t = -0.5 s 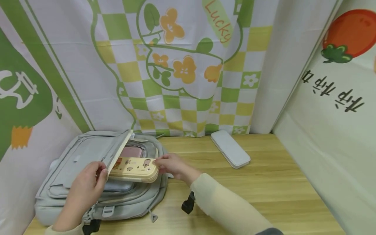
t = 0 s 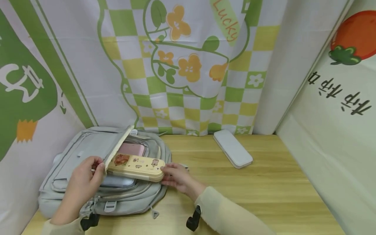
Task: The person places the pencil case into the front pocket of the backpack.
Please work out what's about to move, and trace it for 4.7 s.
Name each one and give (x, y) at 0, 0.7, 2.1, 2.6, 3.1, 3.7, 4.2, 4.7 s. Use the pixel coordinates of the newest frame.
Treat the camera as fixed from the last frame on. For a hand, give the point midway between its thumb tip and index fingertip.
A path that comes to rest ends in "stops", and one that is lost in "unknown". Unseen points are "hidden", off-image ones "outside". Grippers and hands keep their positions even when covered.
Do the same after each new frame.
yellow cartoon pencil case: (136, 167) (135, 166) (128, 171) stops
left hand: (107, 164) (104, 164) (121, 168) (122, 169) (116, 166) stops
right hand: (166, 165) (165, 161) (141, 167) (137, 168) (159, 164) (208, 153) (233, 148) (250, 149)

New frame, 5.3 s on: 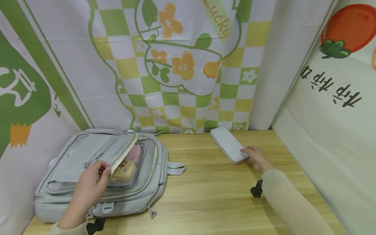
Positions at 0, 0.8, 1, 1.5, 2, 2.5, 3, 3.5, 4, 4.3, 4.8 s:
white pencil case: (229, 145) (229, 145) (229, 145) (228, 144) (225, 143) (194, 146) (169, 148) (151, 151) (147, 155) (145, 154) (141, 153)
right hand: (247, 148) (243, 152) (243, 152) (245, 150) (241, 150) (215, 149) (193, 149) (178, 150) (175, 151) (173, 152) (163, 149)

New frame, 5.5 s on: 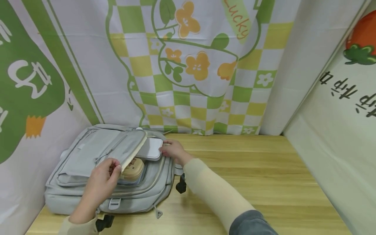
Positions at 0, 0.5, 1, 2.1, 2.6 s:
left hand: (123, 166) (124, 166) (124, 167) (129, 172) (139, 175)
right hand: (163, 146) (158, 146) (152, 146) (160, 151) (190, 167)

